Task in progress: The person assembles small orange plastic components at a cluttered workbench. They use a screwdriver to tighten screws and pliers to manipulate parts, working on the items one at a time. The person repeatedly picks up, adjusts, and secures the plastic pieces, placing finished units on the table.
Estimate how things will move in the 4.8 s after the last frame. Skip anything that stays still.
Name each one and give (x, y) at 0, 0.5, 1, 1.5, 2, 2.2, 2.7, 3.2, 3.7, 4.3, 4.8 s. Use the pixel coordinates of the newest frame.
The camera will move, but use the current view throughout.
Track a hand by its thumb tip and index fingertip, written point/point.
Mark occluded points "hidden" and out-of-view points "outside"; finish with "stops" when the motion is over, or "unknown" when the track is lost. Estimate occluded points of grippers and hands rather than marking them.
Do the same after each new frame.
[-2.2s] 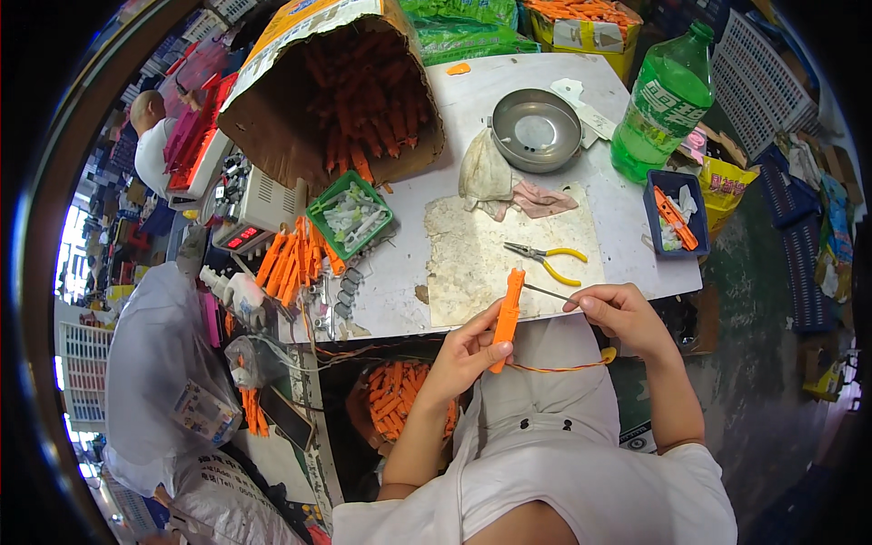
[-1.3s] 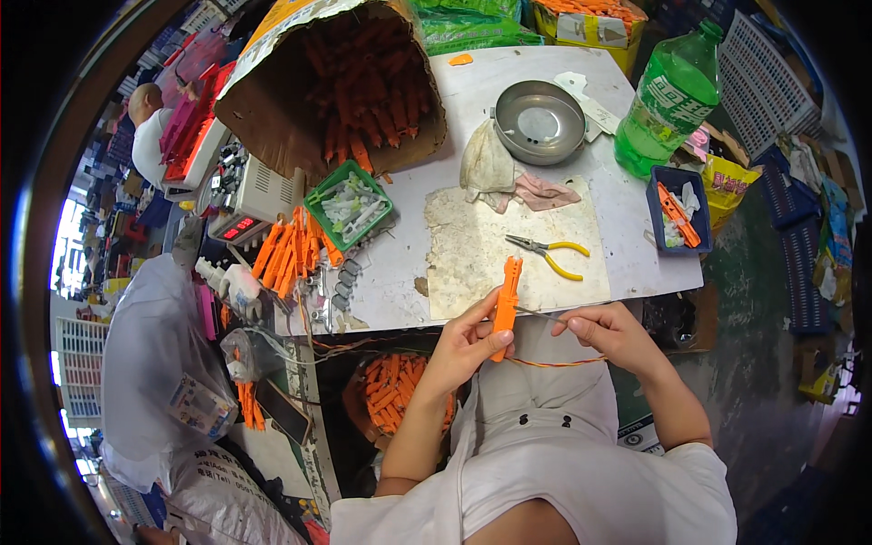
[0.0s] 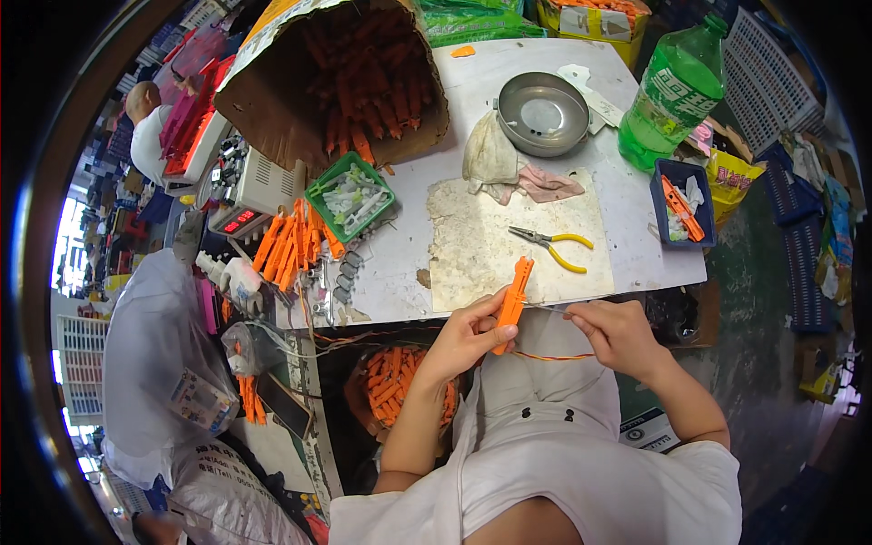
orange plastic device body: (514, 302) (507, 289) (511, 297) (494, 285) (496, 277) (489, 275) (476, 285) (464, 288) (475, 284) stops
small blue-handled screwdriver: (559, 312) (548, 322) (553, 329) (651, 395) hidden hidden hidden (660, 379) (535, 285) (532, 294) (531, 301)
left hand: (517, 331)/(513, 288) (504, 309)/(500, 271) (509, 316)/(506, 277) (493, 301)/(496, 271) (484, 294)/(492, 271) (481, 305)/(486, 267) (488, 298)/(476, 268) (477, 294)/(465, 258) (475, 304)/(467, 261) (471, 309)/(472, 275) (469, 305)/(471, 272)
right hand: (573, 321)/(571, 312) (566, 328)/(558, 331) (568, 331)/(559, 343) (610, 355)/(608, 336) (742, 544)/outside (743, 544)/(744, 544) outside/(757, 538) (739, 453)/(720, 460) (558, 306)/(550, 281) (555, 311)/(543, 291) (552, 320)/(544, 299)

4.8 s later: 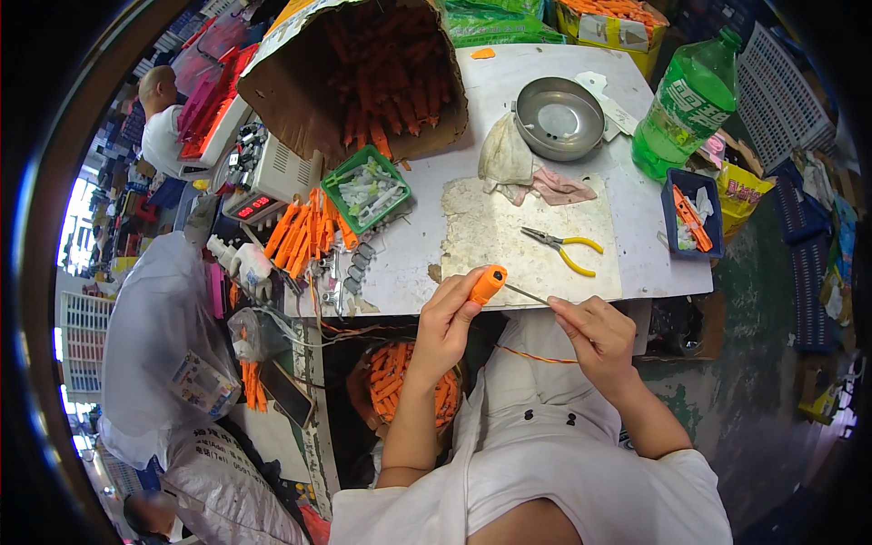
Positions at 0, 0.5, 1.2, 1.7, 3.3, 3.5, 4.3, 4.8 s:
orange plastic device body: (488, 285) (490, 286) (464, 280) (477, 286) (475, 289) (486, 276) (475, 280) (514, 293)
small blue-handled screwdriver: (541, 300) (537, 303) hidden hidden hidden hidden (521, 283) (525, 294)
left hand: (479, 300)/(483, 269) (477, 305)/(486, 270) (458, 285)/(462, 255) (463, 273)/(480, 251) (458, 279)/(474, 260) (468, 268)/(486, 249) (486, 291)/(465, 247) (519, 319)/(511, 269)
right hand: (560, 320)/(554, 298) (557, 324)/(549, 302) (801, 474)/(776, 508) (772, 513)/(760, 533) unknown

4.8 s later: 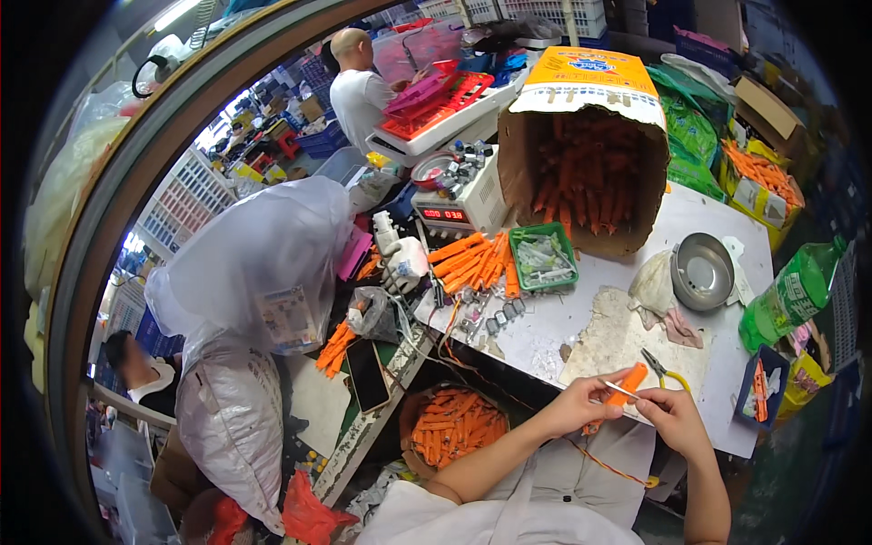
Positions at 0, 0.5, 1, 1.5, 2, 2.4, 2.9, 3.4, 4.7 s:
orange plastic device body: (620, 392) (608, 378) (607, 383) (608, 385) (607, 376) (613, 386) (609, 378) (613, 381) (615, 388)
small blue-handled screwdriver: (631, 395) (639, 392) (639, 400) (637, 403) (633, 419) (634, 423) (631, 421) (635, 421) (637, 436)
left hand: (616, 413)/(624, 373) (614, 390)/(609, 348) (614, 396)/(612, 355) (615, 394)/(613, 359) (615, 383)/(617, 362) (619, 397)/(618, 373) (616, 387)/(617, 366) (619, 385)/(620, 368) (621, 396)/(623, 378)
right hand: (642, 401)/(635, 397) (655, 406)/(650, 396) (653, 411)/(644, 406) (653, 425)/(651, 406) (643, 430)/(641, 419) (647, 435)/(640, 427) (646, 439)/(642, 421) (648, 434)/(645, 424) (646, 442)/(638, 439)

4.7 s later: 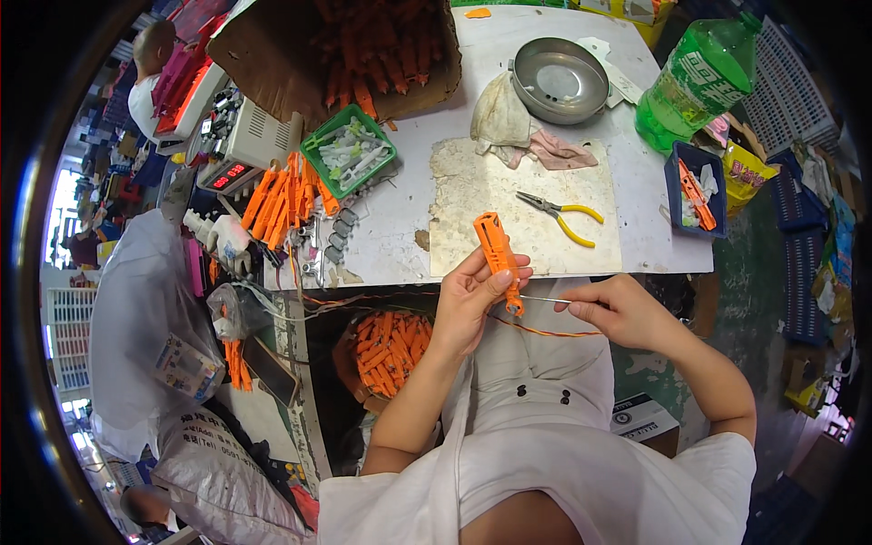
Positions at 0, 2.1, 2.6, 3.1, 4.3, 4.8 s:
orange plastic device body: (500, 260) (465, 248) (484, 244) (504, 240) (499, 248) (498, 246)
small blue-handled screwdriver: (559, 301) (613, 175) stops
left hand: (510, 270)/(507, 243) (455, 249)/(467, 226) unknown

